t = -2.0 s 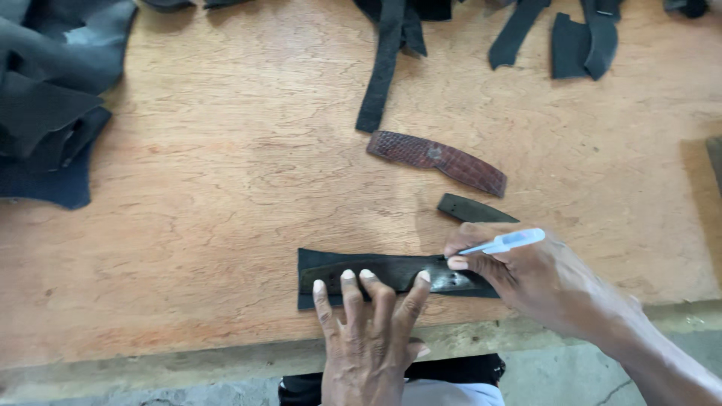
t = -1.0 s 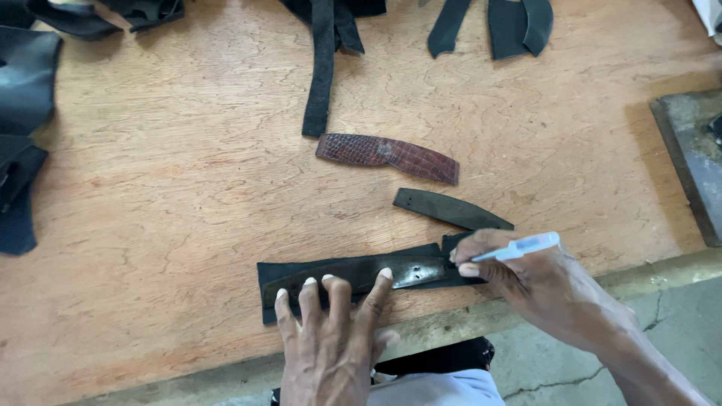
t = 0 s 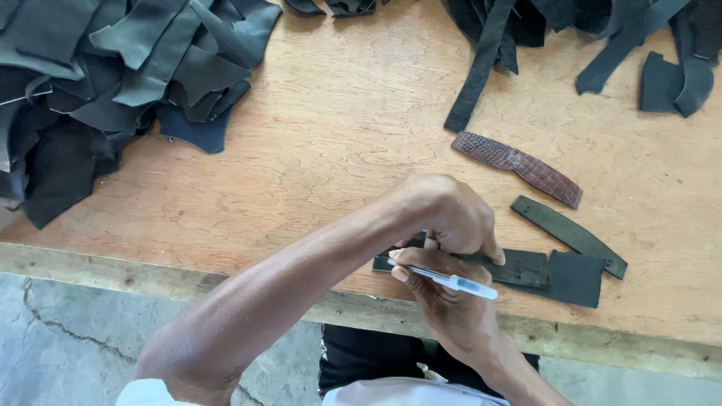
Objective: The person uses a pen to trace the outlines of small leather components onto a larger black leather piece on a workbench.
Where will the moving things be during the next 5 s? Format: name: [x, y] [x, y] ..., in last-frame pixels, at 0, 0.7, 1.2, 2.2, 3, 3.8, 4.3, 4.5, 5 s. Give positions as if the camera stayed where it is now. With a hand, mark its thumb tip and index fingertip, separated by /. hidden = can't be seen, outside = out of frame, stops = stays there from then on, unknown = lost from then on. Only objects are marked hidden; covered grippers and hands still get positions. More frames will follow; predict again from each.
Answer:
clear ballpoint pen: [442, 279] [549, 298] [620, 297] [517, 290] [477, 253] outside [716, 225] [703, 227] [690, 227]
long dark curved template: [465, 261] [464, 260] [473, 259] [458, 253] [461, 253] [675, 198] [658, 213] [646, 216] [645, 213]
notched black leather strip: [508, 280] [508, 280] [508, 280] [508, 280] [508, 280] [510, 254] [710, 13] outside hidden
left hand: [439, 232]/[500, 262] [446, 245]/[487, 260] [434, 242]/[502, 257] [534, 240]/[491, 254] [366, 187]/[371, 181] [479, 290]/[478, 202] [491, 129]/[563, 49] outside outside
right hand: [398, 273]/[399, 258] [506, 290]/[500, 270] [585, 301]/[570, 284] [489, 285]/[479, 265] [476, 276]/[485, 235] [668, 242]/outside [660, 245]/[693, 246] [646, 247]/[689, 240] [645, 240]/[695, 235]

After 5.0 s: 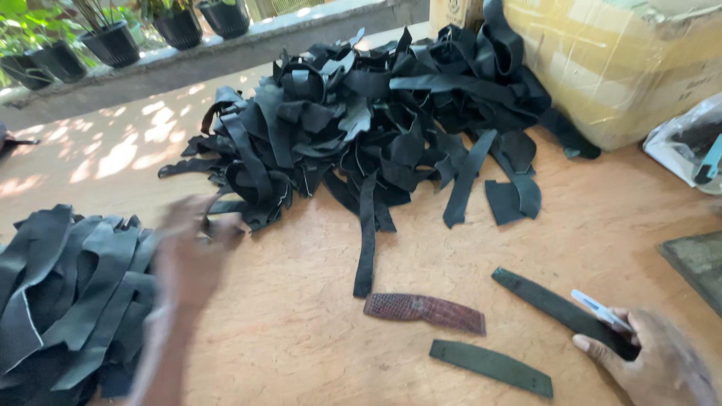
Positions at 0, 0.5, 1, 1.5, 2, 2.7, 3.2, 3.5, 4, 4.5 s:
clear ballpoint pen: [604, 312] [588, 303] [606, 306] [578, 364] [519, 381] outside outside outside outside outside
long dark curved template: [562, 310] [552, 295] [575, 303] [573, 325] stops
jagged black leather piece: hidden hidden [429, 257] [398, 405] outside outside outside outside outside outside
left hand: [231, 224]/[211, 203] [412, 159]/[406, 141] [378, 290]/[406, 263] outside outside outside outside outside outside outside
right hand: [575, 338]/[615, 316] [571, 322]/[602, 302] [585, 330]/[618, 309] outside/[571, 354] outside/[517, 394] outside outside outside outside outside

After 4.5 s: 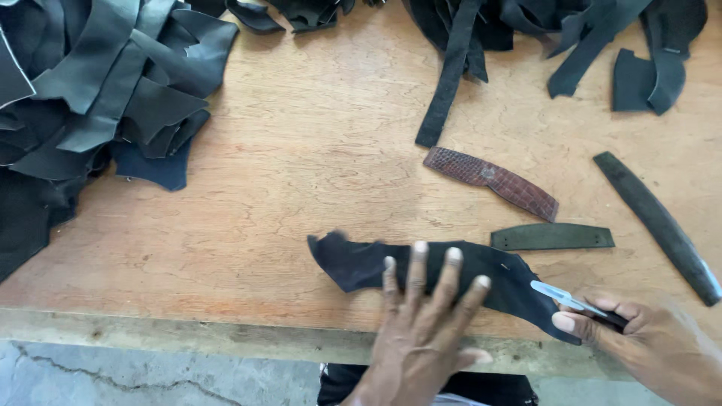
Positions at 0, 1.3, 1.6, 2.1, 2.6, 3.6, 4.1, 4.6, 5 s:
clear ballpoint pen: [576, 303] [624, 199] [622, 186] [556, 148] [540, 255] [545, 334] [565, 348] [581, 325] [593, 333]
jagged black leather piece: [438, 271] [405, 263] stops
brown crocodile-pattern template: [492, 178] [492, 178] [492, 178] [507, 155] [477, 272] [466, 274] stops
short dark green template: [553, 236] [553, 236] [599, 216] [596, 202] stops
left hand: [486, 366]/[483, 279] [522, 368]/[537, 294] [525, 373]/[536, 296] [521, 371]/[531, 292] [530, 402]/[519, 342] [457, 330]/[459, 292] [454, 333]/[456, 297] [453, 333]/[457, 297] [450, 340]/[457, 302]
right hand: [557, 319]/[569, 321] [592, 256]/[612, 200] [598, 230]/[622, 206] [548, 189]/[565, 186] [530, 283]/[533, 279] [563, 326]/[556, 287] [568, 336]/[556, 294] [570, 333]/[555, 298] [553, 316]/[561, 306]

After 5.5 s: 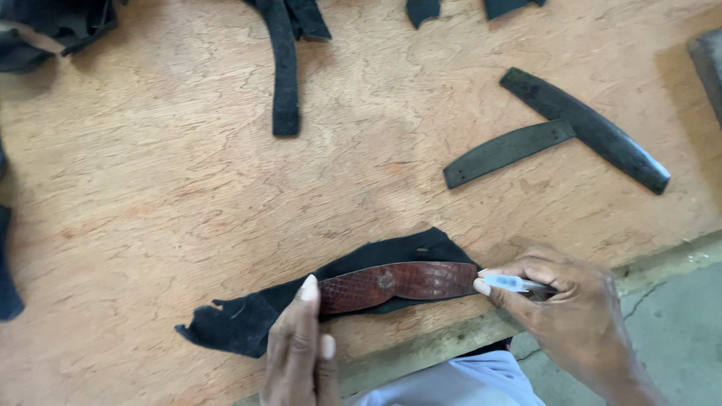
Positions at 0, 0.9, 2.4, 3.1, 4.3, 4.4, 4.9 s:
clear ballpoint pen: [517, 284] [527, 289] [285, 271] [308, 277] [476, 247] [422, 242] [455, 210]
brown crocodile-pattern template: [394, 282] [380, 294] [344, 282] [353, 281] [380, 281] stops
left hand: [330, 334]/[313, 290] [433, 348]/[422, 293] [447, 353]/[437, 294] [440, 351]/[438, 285] [442, 352]/[440, 281] [440, 349]/[439, 280] [440, 354]/[444, 283]
right hand: [482, 285]/[492, 275] [503, 281]/[493, 260] [269, 317]/[285, 306] [284, 318]/[288, 300] [453, 267]/[441, 249] [418, 270]/[403, 256] [421, 258]/[408, 249]

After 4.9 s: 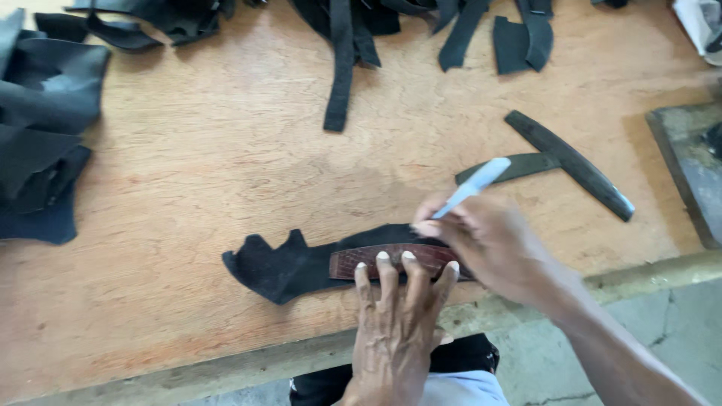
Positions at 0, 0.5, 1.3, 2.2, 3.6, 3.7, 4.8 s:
clear ballpoint pen: [465, 192] [546, 248] [556, 242] hidden [492, 292] [489, 281] [552, 269]
brown crocodile-pattern template: [399, 258] [399, 262] [401, 261] [402, 281] [403, 270] [401, 268] [406, 264]
left hand: [443, 337]/[451, 264] [419, 333]/[455, 265] [418, 332]/[453, 265] [446, 286]/[444, 267] [449, 309]/[448, 265] [440, 312]/[449, 265] [405, 330]/[459, 268]
right hand: [436, 228]/[426, 223] [501, 273]/[499, 264] [514, 253]/[511, 254] [464, 297]/[467, 258] [482, 300]/[483, 263] [477, 301]/[483, 265] [510, 271]/[500, 261]

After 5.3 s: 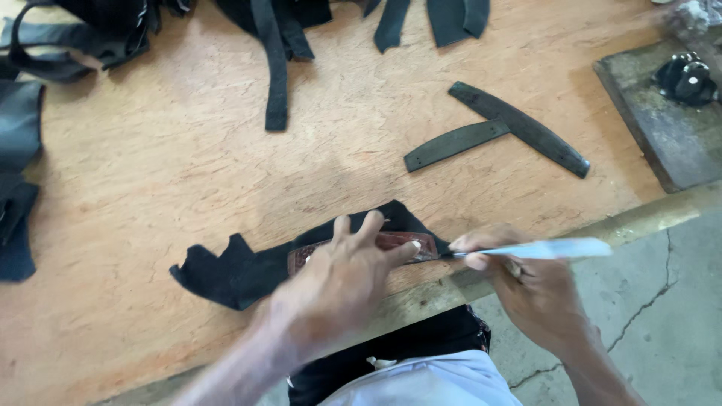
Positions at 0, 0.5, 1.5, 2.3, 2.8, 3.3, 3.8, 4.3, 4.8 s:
clear ballpoint pen: [527, 250] [353, 297] [440, 273] [481, 265] [489, 281] [345, 300] [407, 300] [485, 291] [404, 242]
brown crocodile-pattern template: [378, 245] [343, 257] [346, 261] [354, 260] [354, 258] [358, 256] [346, 262] [359, 257] [387, 256]
left hand: [372, 274]/[427, 236] [390, 260]/[407, 259] [361, 251]/[367, 266] [380, 253]/[379, 260] [385, 250]/[416, 252] [403, 264]/[378, 262] [366, 261]/[370, 264] [386, 244]/[407, 249] [355, 256]/[376, 246]
right hand: [470, 262]/[466, 253] [311, 304]/[309, 286] [400, 277]/[392, 257] [440, 271]/[428, 260] [450, 282]/[426, 268] [296, 302]/[298, 292] [375, 287]/[355, 270] [457, 281]/[426, 264] [419, 257]/[419, 231]

